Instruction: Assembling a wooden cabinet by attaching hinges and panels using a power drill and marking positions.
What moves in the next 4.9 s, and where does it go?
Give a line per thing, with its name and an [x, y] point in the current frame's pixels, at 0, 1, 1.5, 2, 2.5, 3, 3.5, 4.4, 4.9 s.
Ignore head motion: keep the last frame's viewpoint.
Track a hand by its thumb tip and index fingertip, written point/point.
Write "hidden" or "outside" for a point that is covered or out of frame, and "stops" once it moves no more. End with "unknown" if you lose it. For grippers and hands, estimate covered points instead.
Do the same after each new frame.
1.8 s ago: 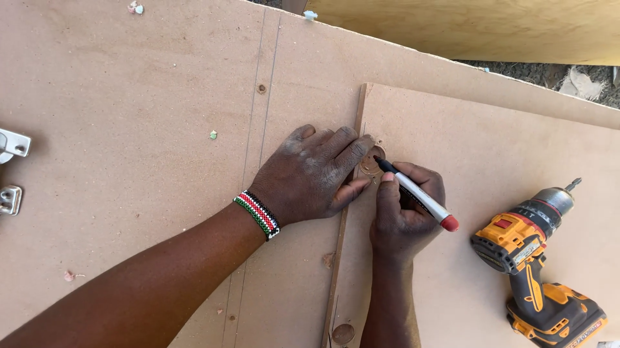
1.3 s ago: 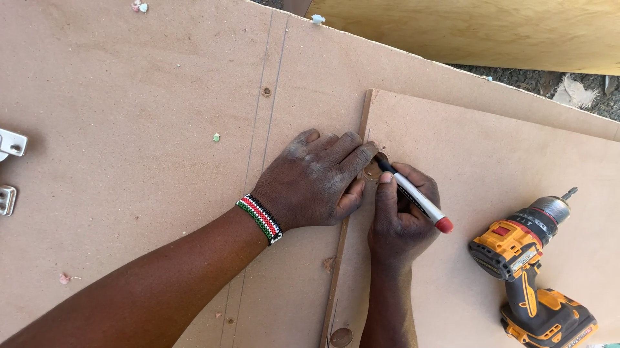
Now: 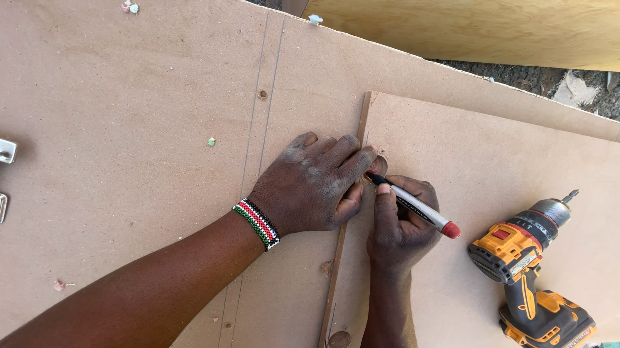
red and silver marker pen: [414, 205] outside outside outside outside outside outside outside outside
left hand: [361, 184]/[374, 156] [331, 342]/[348, 316] outside/[345, 304] outside/[347, 307] outside/[347, 304] outside/[347, 305] outside/[348, 307] outside/[347, 306] outside/[346, 304]
right hand: [388, 186]/[389, 185] outside [360, 334]/[363, 330] [358, 330]/[359, 328] [360, 328]/[364, 323] [361, 333]/[362, 331] [363, 331]/[365, 329] [363, 337]/[366, 332] outside

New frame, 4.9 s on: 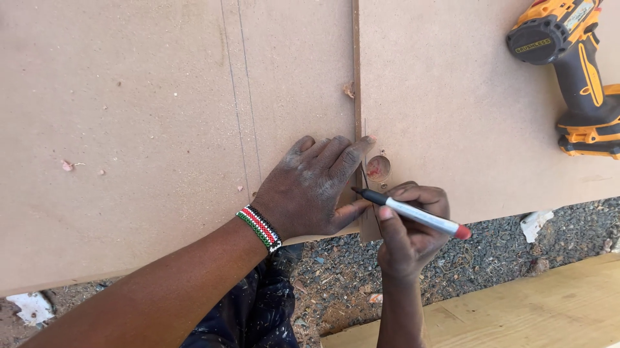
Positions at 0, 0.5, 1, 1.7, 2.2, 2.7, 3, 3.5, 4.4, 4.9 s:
red and silver marker pen: [413, 213] [380, 217] [337, 231] [241, 132] [46, 58] [49, 62] stops
orange and black cordless drill: [576, 70] [576, 70] [576, 70] [576, 70] [576, 70] [576, 70] [576, 70] [552, 65] [225, 40] [225, 40]
MDF panel with two round hinge holes: [508, 89] [508, 89] [508, 89] [508, 89] [508, 89] [508, 89] [508, 89] [508, 89] [578, 60] outside
small wood shaving: [349, 90] [349, 90] [349, 90] [327, 98] [245, 99] [153, 101] stops
left hand: [373, 204]/[372, 139] [356, 192]/[354, 174] [346, 204]/[336, 196] [247, 145]/[264, 161] [70, 92]/[15, 64] [67, 90]/outside [266, 153]/[256, 139] [326, 163]/[309, 149] [375, 218]/[365, 236] [413, 204]/[386, 249]
right hand: [388, 207]/[405, 198] [368, 219]/[379, 211] [341, 207]/[327, 240] [330, 102]/[333, 96] [131, 136]/[128, 93] [232, 135]/[245, 94] [426, 134]/[440, 109] [527, 102]/[548, 84] [426, 157]/[433, 135] [555, 222]/[522, 198]

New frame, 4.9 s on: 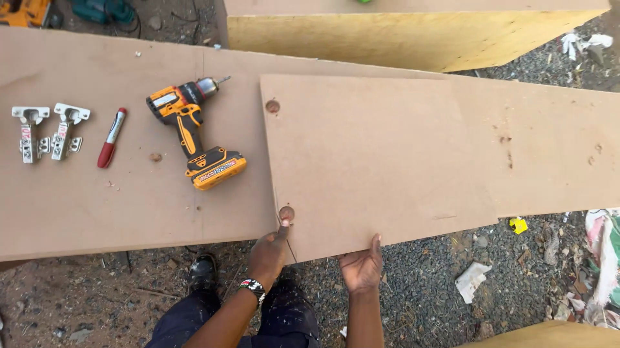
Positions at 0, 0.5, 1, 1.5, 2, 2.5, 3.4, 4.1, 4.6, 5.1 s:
MDF panel with two round hinge holes: [376, 159] [390, 162] [458, 191] outside outside outside outside outside outside outside
left hand: [286, 221]/[273, 250] [302, 190]/[302, 208] [215, 221]/[220, 252] outside outside outside outside outside [85, 297]/[110, 280] [183, 220]/[186, 223]
right hand: [373, 237]/[366, 227] [429, 220]/[429, 203] [453, 335]/[485, 281] outside unknown

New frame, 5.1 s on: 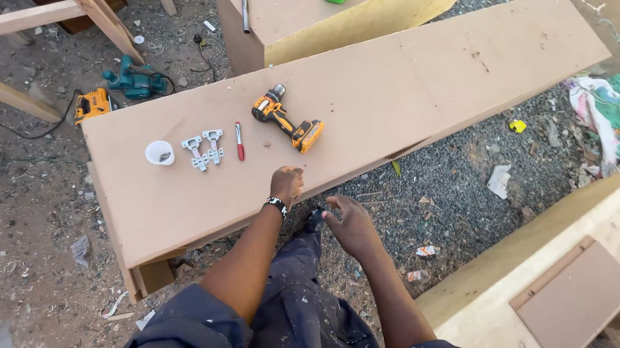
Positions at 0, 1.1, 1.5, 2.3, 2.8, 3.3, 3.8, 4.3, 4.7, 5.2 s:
orange and black cordless drill: [284, 119] [362, 131] [477, 182] [500, 189] [510, 182] [509, 188] [557, 193] [565, 141] [583, 108] [584, 103]
left hand: [303, 168]/[303, 171] [373, 147]/[366, 145] [468, 198]/[464, 187] [452, 140]/[429, 131] [448, 145]/[430, 133] [459, 149]/[437, 136] [522, 175]/[519, 182] [558, 129]/[559, 144] [580, 100]/[577, 113] [549, 99]/[555, 111]
right hand: [327, 212]/[328, 199] [390, 127]/[398, 124] [453, 183]/[454, 181] [484, 195]/[481, 195] [493, 186]/[490, 184] [492, 192]/[492, 193] [539, 193]/[535, 194] [543, 148]/[537, 148] [563, 121]/[556, 118] [573, 114]/[580, 114]

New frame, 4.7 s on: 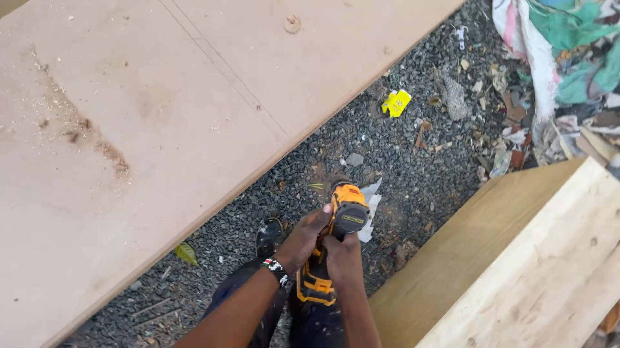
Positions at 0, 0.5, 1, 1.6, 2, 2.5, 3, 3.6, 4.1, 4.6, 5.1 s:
orange and black cordless drill: [335, 230] [367, 184] [363, 164] [398, 141] [390, 157] [355, 197] [268, 269] [238, 269] [183, 269] [144, 270] [137, 272]
hinged MDF cabinet door: [184, 240] [190, 236] [197, 232] [231, 242] [246, 299] outside outside outside outside outside outside
left hand: [330, 206]/[350, 216] [319, 163]/[339, 181] [289, 160]/[288, 173] [313, 197]/[315, 205] [349, 290]/[337, 272] outside outside outside outside outside/[98, 338] outside/[92, 342]
right hand: [325, 237]/[324, 217] [365, 193]/[373, 196] [377, 178]/[373, 180] [415, 150]/[392, 151] [408, 167]/[384, 167] [372, 208]/[354, 208] [282, 282]/[274, 280] [249, 281]/[242, 278] [188, 285]/[179, 279] [148, 287]/[135, 284] [141, 288]/[129, 286]

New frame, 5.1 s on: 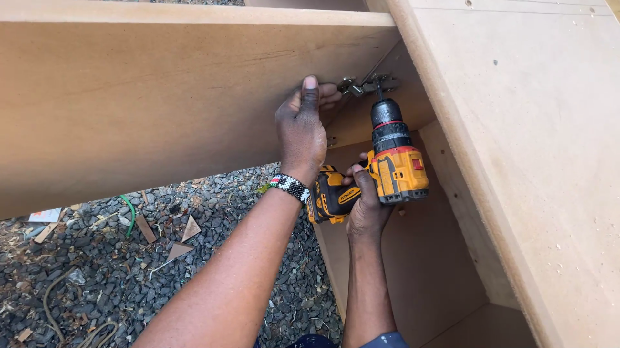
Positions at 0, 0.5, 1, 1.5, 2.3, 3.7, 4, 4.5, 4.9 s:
orange and black cordless drill: [384, 176] [383, 175] [391, 175] [391, 173] [392, 181] [397, 188] [398, 188] [386, 236] [387, 254]
hinged MDF cabinet door: [184, 102] [192, 101] [189, 138] [198, 184] [204, 91] [224, 177] [242, 176] [218, 193] [224, 205]
left hand: [312, 78]/[337, 86] [349, 95]/[359, 101] [368, 101]/[378, 100] [371, 115]/[374, 126] [364, 93]/[372, 112] [386, 85]/[396, 96] [388, 85]/[399, 92] [386, 121]/[391, 124] [362, 140]/[380, 146]
right hand: [356, 167]/[364, 154] [355, 160]/[354, 153] [359, 163]/[358, 166] [363, 159]/[357, 168] [366, 167]/[374, 158] [368, 174]/[371, 174] [370, 175]/[375, 172] [361, 217]/[363, 209] [360, 237]/[362, 229]

